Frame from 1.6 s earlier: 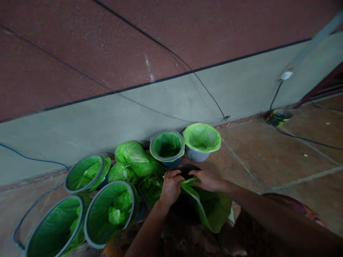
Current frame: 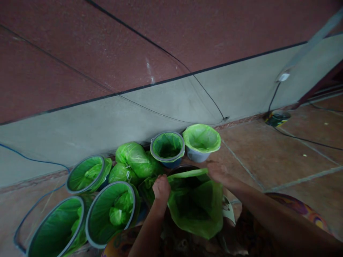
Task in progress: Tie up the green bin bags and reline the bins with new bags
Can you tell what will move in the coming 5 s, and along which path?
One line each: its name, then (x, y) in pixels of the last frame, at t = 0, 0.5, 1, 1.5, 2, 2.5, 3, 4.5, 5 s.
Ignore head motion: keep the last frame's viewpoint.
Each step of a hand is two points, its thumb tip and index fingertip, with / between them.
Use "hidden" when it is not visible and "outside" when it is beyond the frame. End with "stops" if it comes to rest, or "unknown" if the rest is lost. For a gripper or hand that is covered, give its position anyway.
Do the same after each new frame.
left hand: (164, 180)/(166, 181) (168, 177)/(170, 179) (167, 178)/(169, 178) (168, 177)/(170, 178) (169, 176)/(171, 177) (177, 177)/(179, 177) (176, 177)/(180, 178) (169, 175)/(171, 176) (174, 174)/(179, 174)

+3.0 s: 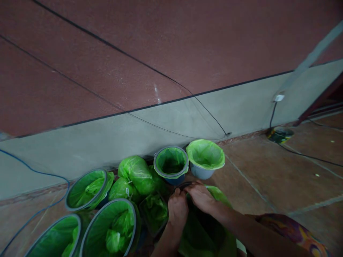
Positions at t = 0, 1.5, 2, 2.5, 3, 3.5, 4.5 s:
green bin bag: (206, 227) (204, 220) (205, 223) (201, 214) (201, 221) (204, 224) (205, 215)
left hand: (181, 197)/(185, 197) (174, 194)/(176, 196) (179, 193)/(184, 193) (167, 195)/(171, 195) (174, 193)/(176, 192) (177, 193)/(179, 196) (170, 202)/(174, 195)

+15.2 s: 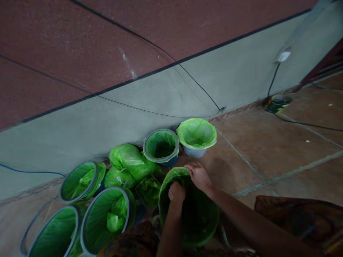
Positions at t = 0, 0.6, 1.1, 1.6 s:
green bin bag: (191, 206) (192, 208) (191, 198) (194, 200)
dark brown bucket: (190, 208) (192, 210) (191, 201) (194, 202)
left hand: (182, 184)/(181, 187) (171, 178)/(171, 178) (161, 180)/(156, 177) (175, 169)/(174, 171)
right hand: (188, 168)/(184, 168) (186, 173)/(186, 175) (201, 171)/(201, 170) unknown

